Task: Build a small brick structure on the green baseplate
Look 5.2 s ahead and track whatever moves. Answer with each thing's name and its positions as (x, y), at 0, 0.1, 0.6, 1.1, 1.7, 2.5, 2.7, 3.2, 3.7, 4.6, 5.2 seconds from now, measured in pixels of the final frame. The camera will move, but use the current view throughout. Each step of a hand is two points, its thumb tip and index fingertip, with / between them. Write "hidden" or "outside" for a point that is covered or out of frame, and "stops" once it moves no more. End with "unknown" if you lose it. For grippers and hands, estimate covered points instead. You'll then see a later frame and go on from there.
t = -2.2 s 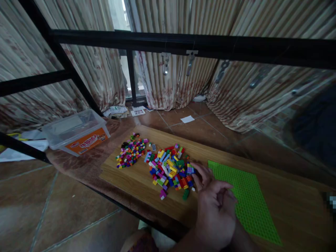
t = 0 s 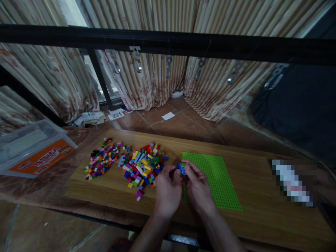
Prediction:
light blue and purple brick cluster: (182, 169) (187, 167) hidden hidden (173, 177) (173, 177) (173, 177) (173, 179) (175, 171) (178, 170) (182, 169)
dark blue brick: hidden (180, 169) (172, 166) (179, 169) (183, 168) (178, 174) (178, 176) hidden hidden hidden hidden
left hand: (179, 171)/(180, 170) (180, 171)/(180, 170) (173, 166)/(172, 165) (179, 169)/(180, 168) (167, 166)/(170, 165) (156, 172)/(163, 170) (155, 172)/(163, 168) (161, 172)/(168, 167) (173, 174)/(181, 168) (175, 175)/(180, 171) (172, 174)/(177, 166)
right hand: (187, 165)/(183, 161) (189, 164)/(186, 161) (179, 174)/(176, 166) (182, 166)/(178, 164) (181, 169)/(181, 166) (183, 177)/(177, 169) (176, 184)/(172, 170) (174, 186)/(170, 176) (177, 173)/(174, 173) (178, 176)/(174, 167) (186, 166)/(179, 165)

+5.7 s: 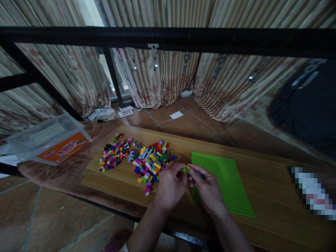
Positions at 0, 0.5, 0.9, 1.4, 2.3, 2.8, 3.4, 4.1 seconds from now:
small lime green brick: (185, 169) (181, 169) (170, 167) hidden hidden hidden hidden hidden
orange, red and blue brick cluster: hidden hidden hidden (172, 173) (172, 173) (175, 172) (185, 170) (188, 169)
left hand: (183, 174)/(190, 170) (187, 170)/(185, 171) (179, 170)/(181, 169) (166, 170)/(170, 168) (163, 166)/(170, 168) (169, 164)/(170, 163) (181, 171)/(188, 167) (186, 170)/(189, 170)
right hand: (189, 170)/(187, 166) (187, 173)/(186, 166) (188, 175)/(185, 170) (181, 182)/(175, 176) (177, 181)/(170, 170) (178, 178)/(176, 170) (184, 176)/(184, 160) (187, 173)/(185, 162)

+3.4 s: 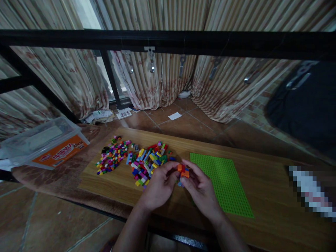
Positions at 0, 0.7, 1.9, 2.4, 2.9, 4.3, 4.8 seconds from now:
orange, red and blue brick cluster: (183, 172) (186, 171) (184, 171) (181, 178) (182, 177) (178, 176) hidden
left hand: (180, 173)/(186, 168) (184, 172)/(188, 172) (175, 172)/(180, 166) (181, 163)/(183, 175) (182, 163)/(188, 177) (173, 163)/(177, 164) (194, 175)/(201, 168)
right hand: (183, 178)/(182, 162) (186, 175)/(183, 164) (188, 175)/(188, 162) (180, 183)/(181, 168) (182, 181)/(181, 172) (188, 173)/(186, 160) unknown

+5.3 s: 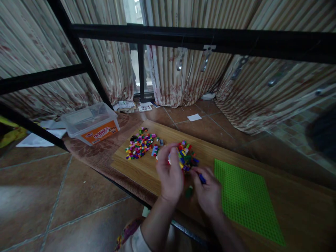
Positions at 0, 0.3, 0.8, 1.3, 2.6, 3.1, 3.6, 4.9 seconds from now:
yellow, blue and grey brick stack: hidden hidden hidden hidden hidden hidden (185, 153) (234, 186)
left hand: (175, 150)/(180, 146) (142, 140)/(148, 140) (144, 141)/(149, 139) (146, 141)/(151, 139) (143, 140)/(146, 139) (144, 140)/(148, 139) (175, 146)/(177, 147) (240, 174)/(235, 184)
right hand: (193, 173)/(190, 170) (184, 173)/(182, 169) (186, 174)/(184, 169) (195, 204)/(192, 203) (191, 164)/(181, 161) (178, 158)/(178, 156) (188, 158)/(185, 157) (238, 173)/(228, 169)

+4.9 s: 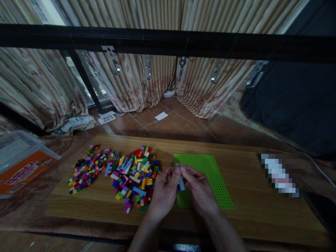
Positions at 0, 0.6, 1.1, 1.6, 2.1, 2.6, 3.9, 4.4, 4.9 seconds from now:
yellow, blue and grey brick stack: (181, 182) (181, 178) (177, 178) (180, 181) (183, 176) (181, 175) (181, 179) (177, 180) (170, 178)
left hand: (183, 169)/(183, 179) (180, 168)/(183, 180) (170, 165)/(173, 174) (168, 165)/(171, 173) (172, 166)/(173, 170) (181, 170)/(182, 179) (143, 167)/(145, 168) (143, 171)/(147, 169) (112, 164)/(114, 161)
right hand: (182, 168)/(177, 166) (184, 168)/(180, 168) (173, 176)/(172, 173) (178, 172)/(174, 169) (183, 168)/(180, 165) (180, 172)/(179, 169) (178, 171)/(178, 168) (173, 172)/(173, 168) (166, 177)/(167, 170)

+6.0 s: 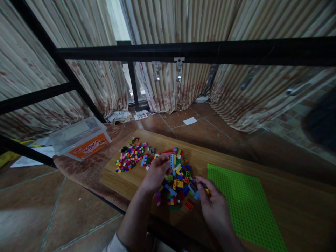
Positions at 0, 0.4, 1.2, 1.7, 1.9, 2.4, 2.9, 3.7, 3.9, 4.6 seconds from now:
yellow, blue and grey brick stack: (204, 188) (200, 173) (208, 191) (196, 194) (198, 193) (196, 196) hidden hidden hidden hidden
long light blue brick: (172, 162) (203, 175) (196, 179) (185, 185) (180, 179) (180, 179) (180, 178) hidden hidden hidden
small pink brick: hidden hidden hidden hidden hidden hidden (164, 175) (194, 176) (198, 177) (174, 158)
left hand: (175, 160)/(177, 156) (200, 176)/(201, 168) (175, 168)/(178, 166) (167, 169)/(167, 163) (156, 165)/(158, 164) (158, 190)/(159, 185) (167, 179)/(165, 177) (192, 173)/(194, 179) (196, 175)/(198, 182) (160, 158)/(169, 165)
right hand: (199, 184)/(194, 178) (201, 181)/(198, 173) (199, 186)/(195, 179) (188, 189)/(186, 183) (189, 188)/(186, 183) (188, 190)/(184, 185) (188, 186)/(184, 183) (195, 181)/(191, 179) (199, 180)/(192, 177) (173, 158)/(169, 160)

